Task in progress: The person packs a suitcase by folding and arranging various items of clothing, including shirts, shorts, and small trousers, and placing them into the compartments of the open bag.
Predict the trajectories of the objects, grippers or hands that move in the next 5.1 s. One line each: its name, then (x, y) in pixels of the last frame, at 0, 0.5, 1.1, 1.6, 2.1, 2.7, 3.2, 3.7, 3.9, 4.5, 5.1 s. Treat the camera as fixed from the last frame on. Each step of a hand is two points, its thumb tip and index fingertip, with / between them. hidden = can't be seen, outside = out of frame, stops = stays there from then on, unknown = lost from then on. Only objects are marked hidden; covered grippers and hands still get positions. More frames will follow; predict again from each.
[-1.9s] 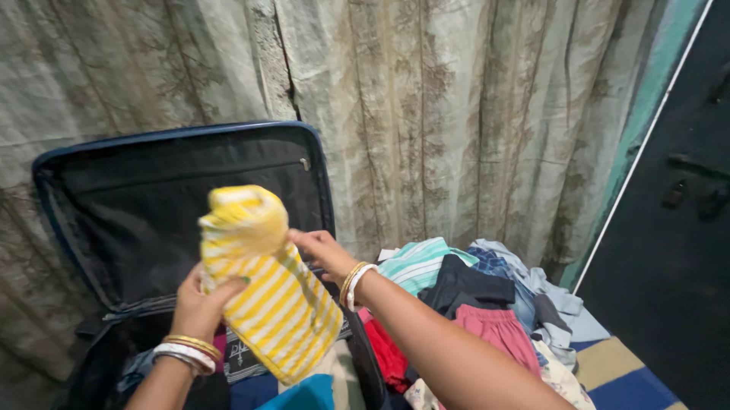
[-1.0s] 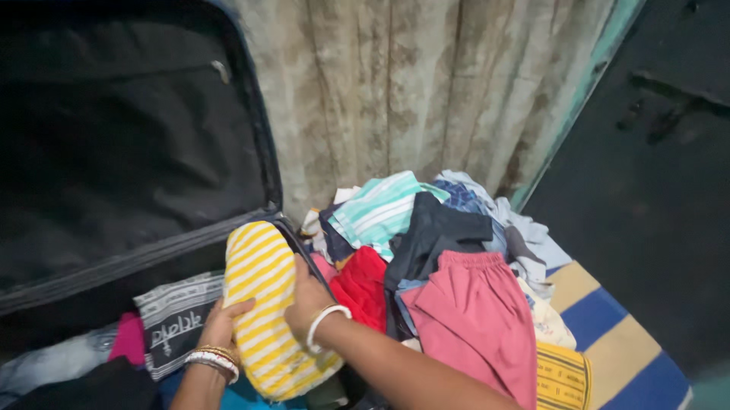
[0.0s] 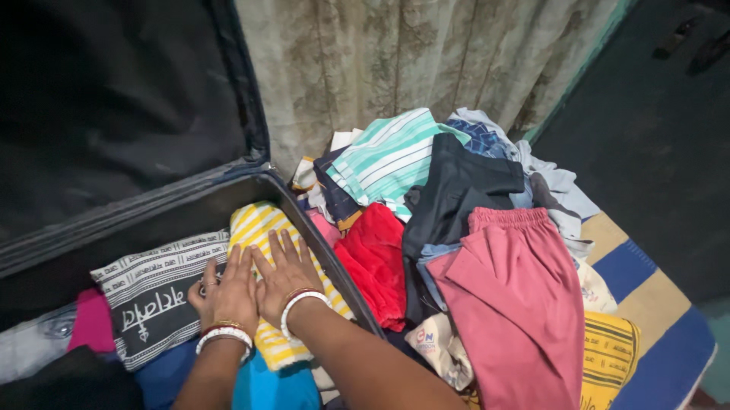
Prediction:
yellow and white striped garment: (281, 281) (282, 275) (282, 279) (280, 281) (286, 305) stops
small pink trousers: (516, 305) (516, 305) (516, 305) (516, 305) (516, 305) (533, 352) (569, 307) (305, 367) outside outside hidden
left hand: (255, 277)/(249, 249) (253, 271)/(249, 246) (251, 273)/(245, 249) (252, 280)/(244, 253) (369, 206)/(356, 194) (487, 264)/(486, 223) (438, 153)/(439, 136) outside outside unknown
right hand: (261, 283)/(256, 244) (261, 301)/(266, 252) (268, 395)/(278, 288) (256, 394)/(278, 295) (417, 226)/(411, 228) (527, 258)/(523, 238) (497, 141)/(501, 116) outside unknown

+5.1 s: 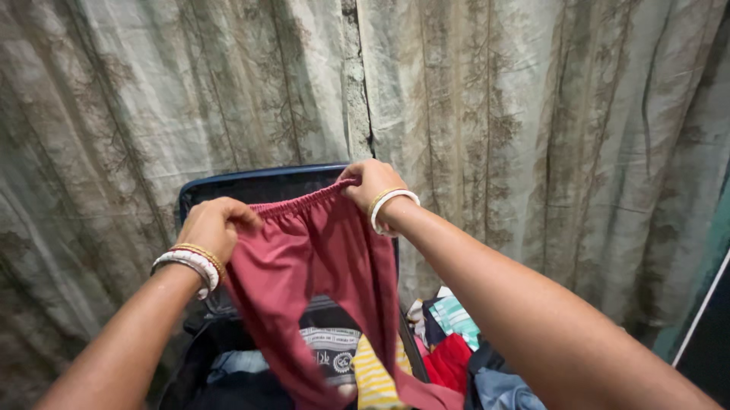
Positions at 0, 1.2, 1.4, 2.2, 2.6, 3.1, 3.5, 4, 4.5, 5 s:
small pink trousers: (314, 268) (312, 272) (308, 300) (298, 267) (316, 263) (308, 276) (308, 293) (331, 277) (340, 285) (333, 303)
left hand: (225, 224)/(252, 221) (253, 248)/(270, 245) (264, 266)/(304, 260) (280, 190)/(305, 168) (291, 210)/(308, 206) (254, 208)/(281, 211) (286, 244)/(295, 236) (271, 245)/(288, 240) (279, 247)/(289, 256) (288, 247)/(290, 250)
right hand: (347, 190)/(341, 182) (339, 206)/(342, 202) (342, 233)/(333, 228) (308, 193)/(318, 159) (310, 172)/(304, 178) (320, 204)/(308, 213) (331, 217)/(321, 232) (336, 229)/(330, 237) (342, 237)/(338, 238) (345, 250)/(341, 253)

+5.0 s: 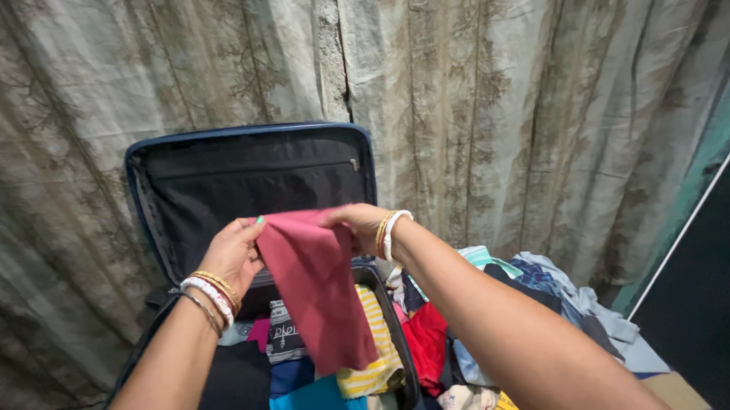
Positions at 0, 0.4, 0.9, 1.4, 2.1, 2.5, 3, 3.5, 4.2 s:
small pink trousers: (313, 279) (310, 283) (306, 261) (311, 266) (302, 266) (307, 257) (283, 244) (282, 248) (329, 278)
left hand: (260, 219)/(262, 222) (255, 221)/(255, 217) (268, 215)/(259, 192) (267, 219)/(266, 202) (263, 198)/(269, 198) (280, 199)/(284, 192) (247, 187)/(251, 179) (213, 187)/(252, 198) (294, 264)/(254, 256)
right hand: (324, 221)/(319, 224) (326, 218)/(327, 215) (328, 199)/(324, 189) (330, 214)/(326, 198) (320, 199)/(323, 199) (312, 212)/(315, 200) (319, 241)/(312, 241) (298, 231)/(299, 239) (322, 246)/(311, 235)

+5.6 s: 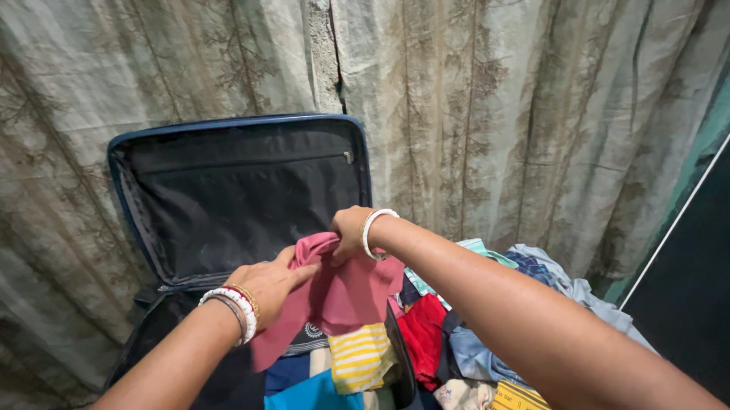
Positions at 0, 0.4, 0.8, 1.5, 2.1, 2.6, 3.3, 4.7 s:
small pink trousers: (331, 287) (318, 275) (300, 258) (284, 250) (300, 261) (294, 258) (299, 259) (313, 269)
left hand: (271, 298)/(316, 265) (289, 287)/(310, 234) (286, 240)/(292, 226) (267, 260)/(263, 219) (257, 258)/(246, 234) (274, 241)/(289, 239) (269, 239)/(286, 236) (296, 253)/(294, 240)
right hand: (335, 268)/(341, 246) (321, 257)/(327, 236) (291, 238)/(302, 221) (295, 223)/(321, 221) (314, 252)/(312, 247) (305, 208)/(300, 241) (304, 226)/(304, 240) (318, 244)/(313, 243)

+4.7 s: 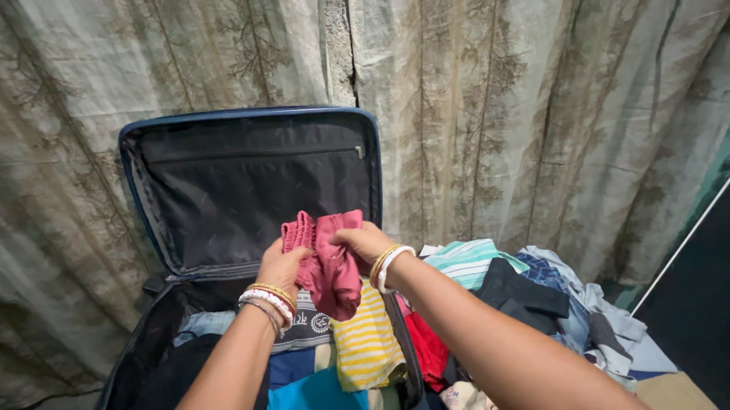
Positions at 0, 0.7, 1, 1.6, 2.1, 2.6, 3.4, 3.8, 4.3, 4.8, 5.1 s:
small pink trousers: (326, 262) (336, 254) (338, 251) (376, 239) (434, 233) (445, 236) (392, 217) (389, 204) (383, 202) (421, 185) (467, 178)
left hand: (309, 246)/(307, 232) (332, 230)/(318, 220) (320, 233)/(324, 224) (381, 207)/(382, 205) (436, 198)/(447, 199) (434, 191)/(438, 192) (358, 182)/(373, 189) (363, 175)/(379, 189) (355, 193)/(363, 193) (391, 214)/(399, 188) (436, 215)/(431, 218)
right hand: (332, 236)/(327, 235) (336, 227)/(330, 226) (343, 220)/(339, 217) (400, 183)/(382, 193) (446, 184)/(440, 168) (444, 200)/(443, 204) (407, 176)/(401, 184) (425, 160)/(407, 179) (403, 180)/(393, 183) (452, 167)/(443, 169) (497, 160)/(489, 163)

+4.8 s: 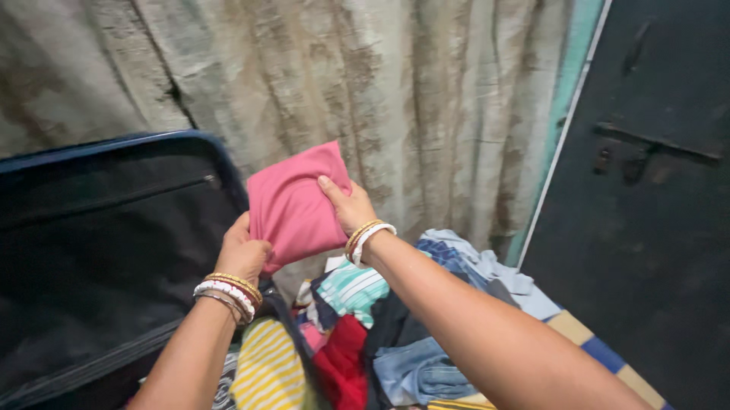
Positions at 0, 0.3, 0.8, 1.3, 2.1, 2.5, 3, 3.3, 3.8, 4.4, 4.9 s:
small pink trousers: (297, 205) (345, 185) (391, 185) (394, 185) (396, 224) (404, 257) (403, 261) (399, 272) (381, 278) (341, 239) (306, 259)
left hand: (271, 247)/(274, 213) (324, 232)/(321, 235) (345, 223)/(355, 203) (338, 208)/(345, 206) (402, 205)/(396, 188) (397, 232)/(404, 217) (387, 203)/(384, 207) (367, 191)/(369, 208) (353, 200)/(347, 218) (301, 215)/(332, 215) (269, 242)/(279, 251)
right hand: (323, 179)/(316, 182) (368, 161)/(362, 164) (428, 154)/(414, 161) (440, 152)/(415, 170) (420, 194)/(419, 142) (414, 250)/(389, 186) (386, 238)/(390, 220) (373, 230)/(403, 239) (358, 232)/(387, 248) (370, 181)/(358, 205) (354, 226)/(344, 219)

